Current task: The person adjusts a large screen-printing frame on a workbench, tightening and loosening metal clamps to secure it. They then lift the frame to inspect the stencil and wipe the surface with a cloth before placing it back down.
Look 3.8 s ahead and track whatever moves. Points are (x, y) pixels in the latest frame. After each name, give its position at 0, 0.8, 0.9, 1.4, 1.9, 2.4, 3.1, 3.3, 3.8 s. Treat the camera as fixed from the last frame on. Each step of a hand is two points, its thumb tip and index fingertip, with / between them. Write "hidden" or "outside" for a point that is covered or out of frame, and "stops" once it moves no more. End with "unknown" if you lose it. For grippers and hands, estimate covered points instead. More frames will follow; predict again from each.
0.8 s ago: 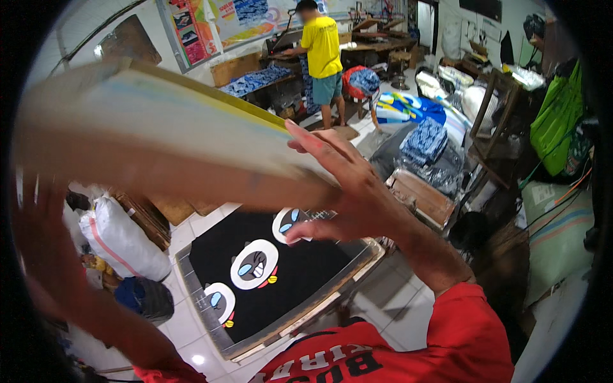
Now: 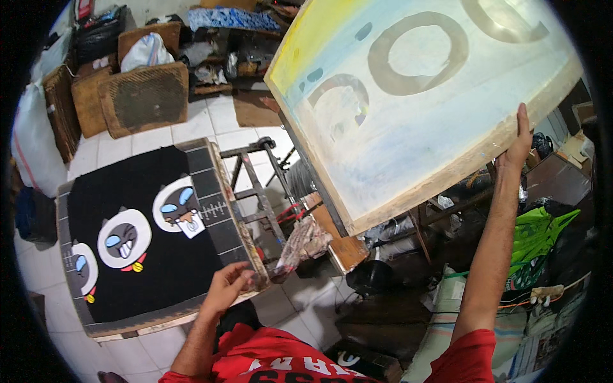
large wooden screen-printing frame: (417, 81) (395, 134) (395, 135) (395, 136) (395, 137) (396, 137) (396, 135) (397, 133) (402, 119)
left hand: (248, 274)/(248, 264) (342, 174)/(328, 151) (345, 174)/(332, 149) (365, 169)/(350, 142) (360, 174)/(346, 149) (364, 174)/(349, 147) (363, 169)/(345, 142) stops
right hand: (520, 106)/(517, 101) (490, 136)/(486, 138) (490, 136)/(487, 138) (490, 136)/(486, 137) (491, 137)/(488, 139) (490, 137)/(487, 139) (492, 136)/(490, 138) (494, 135)/(491, 137) (500, 133)/(495, 134)

